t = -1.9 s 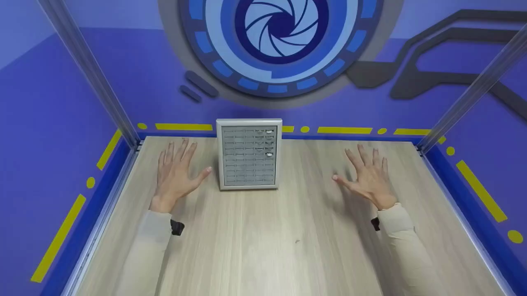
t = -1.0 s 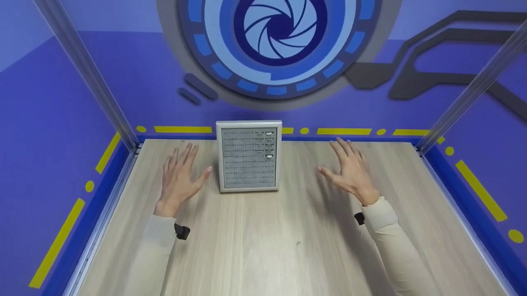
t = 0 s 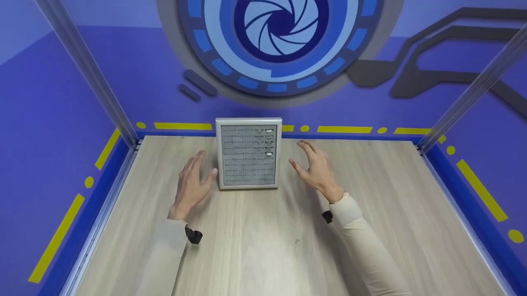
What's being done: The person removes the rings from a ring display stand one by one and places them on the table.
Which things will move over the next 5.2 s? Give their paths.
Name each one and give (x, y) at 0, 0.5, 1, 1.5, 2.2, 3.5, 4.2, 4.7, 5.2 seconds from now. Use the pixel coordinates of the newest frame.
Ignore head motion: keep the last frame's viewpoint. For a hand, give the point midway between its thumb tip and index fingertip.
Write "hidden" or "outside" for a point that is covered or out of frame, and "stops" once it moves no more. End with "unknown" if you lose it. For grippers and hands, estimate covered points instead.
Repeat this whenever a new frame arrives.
wide silver ring: (269, 154) (269, 154) (269, 154) (268, 153) (269, 153) (270, 155) (279, 161) (288, 166) (292, 170)
left hand: (213, 163) (217, 166) (223, 172) (225, 175) stops
right hand: (296, 154) (284, 155) (273, 157) (271, 157) (272, 157) (275, 159) (283, 166) (291, 171) (295, 176)

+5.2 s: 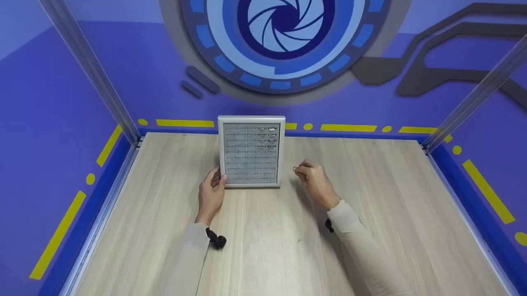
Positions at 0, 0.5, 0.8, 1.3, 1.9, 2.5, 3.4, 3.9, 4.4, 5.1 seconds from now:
wide silver ring: (295, 169) (298, 175) (297, 178) stops
right hand: (298, 175) (302, 180) (302, 183) (301, 185) (300, 181) (293, 165) (278, 151) stops

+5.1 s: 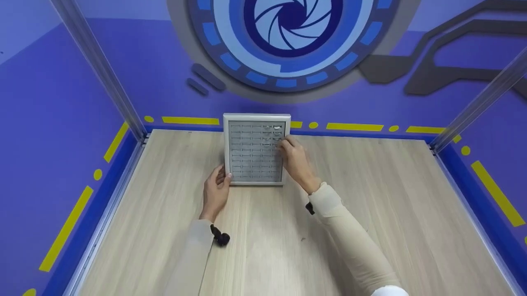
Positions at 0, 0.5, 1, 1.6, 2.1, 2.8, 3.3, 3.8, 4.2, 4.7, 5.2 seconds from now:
thin silver ring: (278, 146) (281, 147) (287, 151) (297, 157) (303, 163) (309, 171) (310, 176) (310, 179) stops
right hand: (282, 149) (286, 151) (292, 155) (301, 162) (307, 168) (313, 177) (315, 180) stops

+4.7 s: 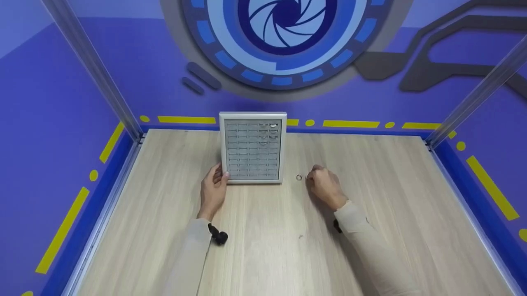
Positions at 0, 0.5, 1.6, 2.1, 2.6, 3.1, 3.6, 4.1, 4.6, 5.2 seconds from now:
thin silver ring: (273, 136) (273, 136) (273, 136) (273, 136) (272, 137) (273, 137) (272, 136) (273, 138) (280, 139) (295, 146)
right hand: (313, 182) (313, 181) (299, 155) (284, 146) (277, 141) (276, 141) (277, 141) (279, 142) (284, 143) (300, 151)

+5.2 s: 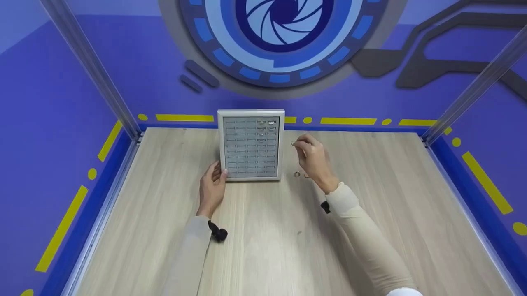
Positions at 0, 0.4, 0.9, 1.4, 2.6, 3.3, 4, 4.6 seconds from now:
thin silver ring: (293, 143) (307, 151) (315, 163) (315, 171) (315, 174) hidden hidden hidden
right hand: (298, 148) (310, 157) (318, 168) (319, 174) (319, 178) (313, 166) (294, 148) (280, 137)

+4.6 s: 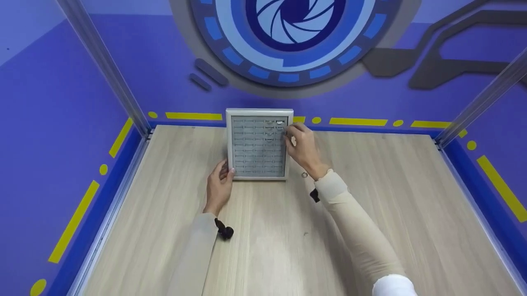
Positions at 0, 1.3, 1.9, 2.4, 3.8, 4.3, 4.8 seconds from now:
thin silver ring: (280, 128) (280, 128) (280, 128) (281, 130) (305, 157) (306, 168) (306, 176)
right hand: (288, 136) (283, 132) (284, 131) (285, 134) (309, 164) (310, 174) (311, 182)

